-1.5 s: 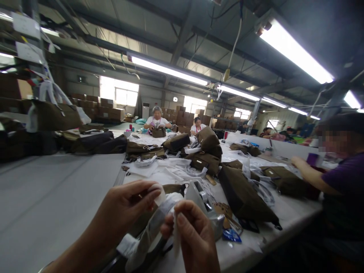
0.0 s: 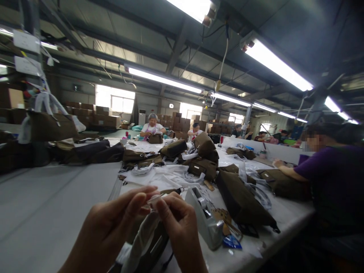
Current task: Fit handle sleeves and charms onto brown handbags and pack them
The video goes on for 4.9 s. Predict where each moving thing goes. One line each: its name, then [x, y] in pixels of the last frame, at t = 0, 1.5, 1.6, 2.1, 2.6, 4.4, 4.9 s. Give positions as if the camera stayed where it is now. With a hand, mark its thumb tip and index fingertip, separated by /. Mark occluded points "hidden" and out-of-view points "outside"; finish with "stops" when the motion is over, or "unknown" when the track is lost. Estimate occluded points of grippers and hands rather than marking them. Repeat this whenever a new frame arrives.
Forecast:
brown handbag with wrapped handles: [145, 246] [124, 242] [126, 247] [117, 246] [118, 253] [147, 235] [147, 232]
white serrated plastic handle tie: [154, 199] [120, 193] [129, 188] [134, 201] stops
leopard-print charm with cord: hidden hidden [169, 250] [169, 250] [171, 251] [124, 250] [124, 250]
stack of gray packing bags: [57, 209] [57, 209] [57, 209] [57, 209] [57, 209] outside outside
left hand: [147, 199]/[155, 191] [124, 179]/[135, 188] [133, 182]/[137, 191] [152, 257]/[165, 258] [161, 253]/[159, 228] outside outside
right hand: [158, 200]/[151, 213] [164, 221]/[169, 197] [160, 223]/[164, 202] [168, 229]/[164, 224] [170, 262]/[168, 239] [164, 227]/[174, 214] unknown

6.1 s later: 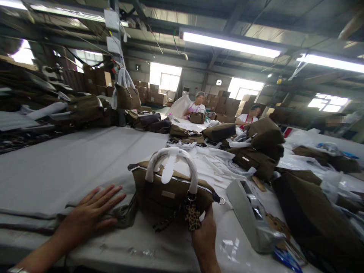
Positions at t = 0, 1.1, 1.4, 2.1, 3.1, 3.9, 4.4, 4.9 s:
brown handbag with wrapped handles: [171, 199] [182, 202] stops
leopard-print charm with cord: [192, 217] [192, 217] [230, 237] [232, 229] [225, 218] [223, 218] [220, 219] [227, 224]
stack of gray packing bags: [80, 168] [140, 163] stops
left hand: [115, 216]/[125, 195] [201, 222]/[200, 207] [201, 218]/[202, 207] [204, 204]/[203, 195] [202, 208]/[203, 194] [201, 214]/[206, 214] [202, 211]/[205, 201] [202, 207]/[201, 198]
right hand: [190, 207]/[201, 196] [209, 226]/[219, 210] [228, 245]/[223, 228] [234, 223]/[229, 213] [289, 272]/[272, 268] [196, 216]/[196, 204] [223, 220]/[216, 222] [225, 227]/[219, 226]

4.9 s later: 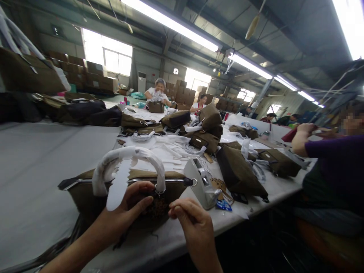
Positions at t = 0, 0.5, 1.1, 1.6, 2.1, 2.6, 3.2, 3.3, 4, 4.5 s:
leopard-print charm with cord: [158, 208] [159, 208] [157, 207] [156, 207] [154, 209] [154, 209] [155, 209] [157, 208] [155, 210] [147, 201]
right hand: [173, 206]/[167, 207] [173, 199]/[167, 197] [167, 201]/[162, 199] [169, 200]/[163, 198] [163, 203]/[157, 202] [163, 203]/[158, 202] [166, 201]/[159, 198] [166, 199]/[161, 197] [164, 202]/[158, 201] [157, 206]/[151, 203]

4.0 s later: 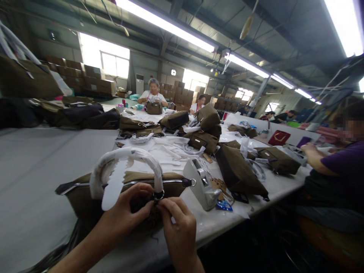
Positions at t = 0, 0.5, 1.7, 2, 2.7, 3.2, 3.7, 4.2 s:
leopard-print charm with cord: [154, 212] [146, 204] [149, 213] [150, 214] [157, 219] [156, 221] stops
left hand: [155, 201]/[152, 192] [151, 206]/[151, 191] [153, 200]/[154, 199] [155, 198]/[155, 200] [141, 190]/[145, 188] [160, 205]/[162, 208] [162, 208]/[162, 211] [159, 210]/[162, 214]
right hand: [163, 205]/[157, 203] [156, 209]/[149, 206] [163, 204]/[154, 203] [163, 201]/[154, 200] [185, 211]/[180, 206] [169, 206]/[166, 202] [169, 207]/[161, 205] [169, 210]/[158, 207]

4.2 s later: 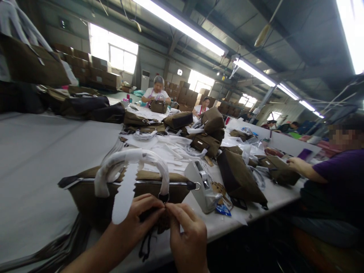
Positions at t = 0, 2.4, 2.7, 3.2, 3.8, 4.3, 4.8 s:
leopard-print charm with cord: [162, 221] hidden hidden hidden [147, 211] [153, 225] [156, 227]
white tissue wrapping sheet: hidden [163, 162] [159, 161] [211, 137] [164, 246] [163, 247] [153, 242]
right hand: [173, 210]/[163, 205] [168, 162]/[169, 159] [166, 155]/[167, 155] [228, 144]/[228, 142] [177, 252]/[171, 239] [167, 244]/[162, 243] [163, 227]/[160, 215]

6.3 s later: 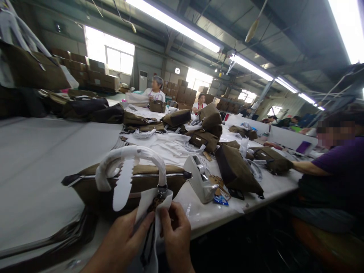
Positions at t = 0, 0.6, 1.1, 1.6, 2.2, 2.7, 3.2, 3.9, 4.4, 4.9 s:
white tissue wrapping sheet: [152, 227] [156, 208] [155, 204] [151, 225] [151, 215] [151, 213] [150, 216] [147, 220] [148, 221] [147, 224]
piece of clear tape: hidden hidden hidden hidden hidden [215, 176] [215, 193] [161, 200] [165, 202] [163, 206]
left hand: [158, 214]/[161, 204] [150, 207]/[151, 192] [152, 220]/[154, 208] [141, 210]/[142, 202] [155, 210]/[156, 211] [156, 210]/[158, 210] unknown
right hand: [162, 208]/[159, 207] [158, 203]/[161, 219] [157, 206]/[156, 220] [163, 204]/[161, 218] [208, 179]/[204, 177] [226, 172]/[218, 181] [214, 192]/[214, 197] [159, 199]/[162, 211] [165, 197]/[165, 214] [170, 199]/[163, 211]

